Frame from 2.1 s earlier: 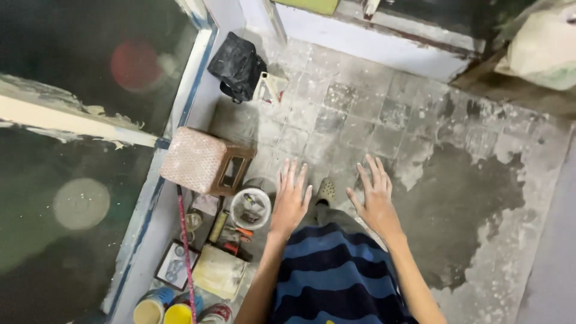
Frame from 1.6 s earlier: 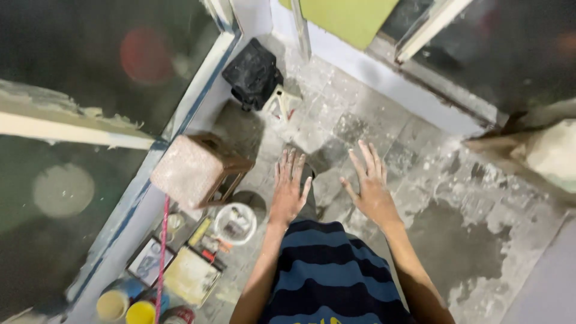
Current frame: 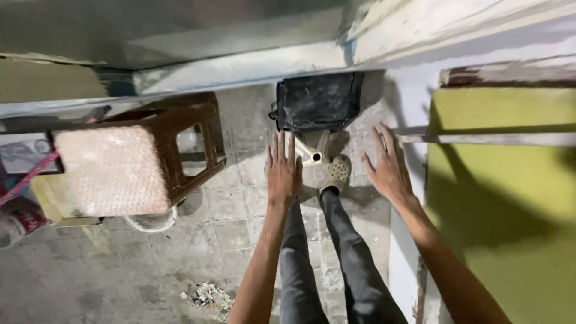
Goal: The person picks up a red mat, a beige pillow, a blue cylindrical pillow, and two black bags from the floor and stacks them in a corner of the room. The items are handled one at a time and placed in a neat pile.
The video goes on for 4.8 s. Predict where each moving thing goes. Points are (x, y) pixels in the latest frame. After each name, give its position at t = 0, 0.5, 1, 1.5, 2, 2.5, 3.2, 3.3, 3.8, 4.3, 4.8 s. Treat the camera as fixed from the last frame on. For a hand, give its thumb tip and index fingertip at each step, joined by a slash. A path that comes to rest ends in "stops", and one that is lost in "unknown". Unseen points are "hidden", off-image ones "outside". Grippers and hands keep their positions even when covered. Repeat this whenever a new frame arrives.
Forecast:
flat black flap bag: (318, 103) (321, 96) (323, 112) (330, 147) (316, 236) outside outside outside outside outside outside
left hand: (300, 157)/(289, 133) (294, 112)/(280, 94) (293, 120)/(282, 117) (280, 166)/(269, 164) (234, 271)/(218, 257) outside outside outside outside outside outside
right hand: (362, 155)/(375, 128) (345, 101)/(369, 82) (352, 112)/(362, 105) (376, 154)/(389, 140) (396, 253)/(417, 233) outside outside outside outside outside outside

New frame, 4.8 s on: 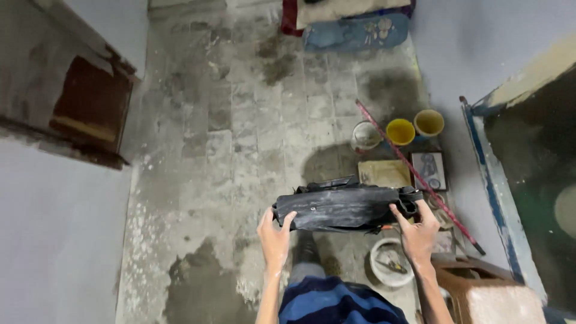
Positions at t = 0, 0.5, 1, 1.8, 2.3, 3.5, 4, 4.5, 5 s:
flat black flap bag: (344, 207) (335, 149) (340, 107) (371, 40) (389, 9) outside stops
left hand: (292, 211)/(281, 207) (282, 96)/(271, 97) (298, 15)/(288, 17) outside outside outside outside outside outside
right hand: (393, 204)/(404, 195) (369, 102)/(381, 97) (374, 26)/(385, 20) outside outside outside outside outside outside

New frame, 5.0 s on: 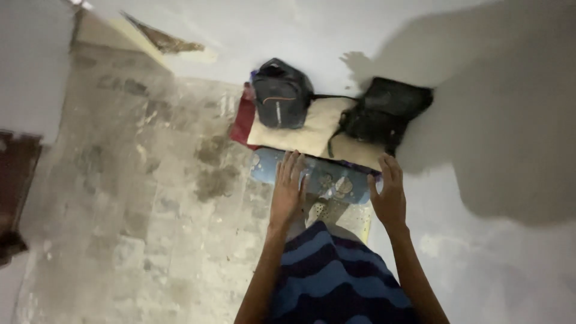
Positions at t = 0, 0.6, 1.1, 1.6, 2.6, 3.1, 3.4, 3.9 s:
left hand: (306, 176)/(300, 156) (235, 231)/(215, 217) (123, 295)/(99, 294) outside outside outside outside outside
right hand: (369, 176)/(379, 158) (288, 192)/(286, 170) (160, 235)/(154, 220) (63, 296)/(55, 290) outside outside outside outside

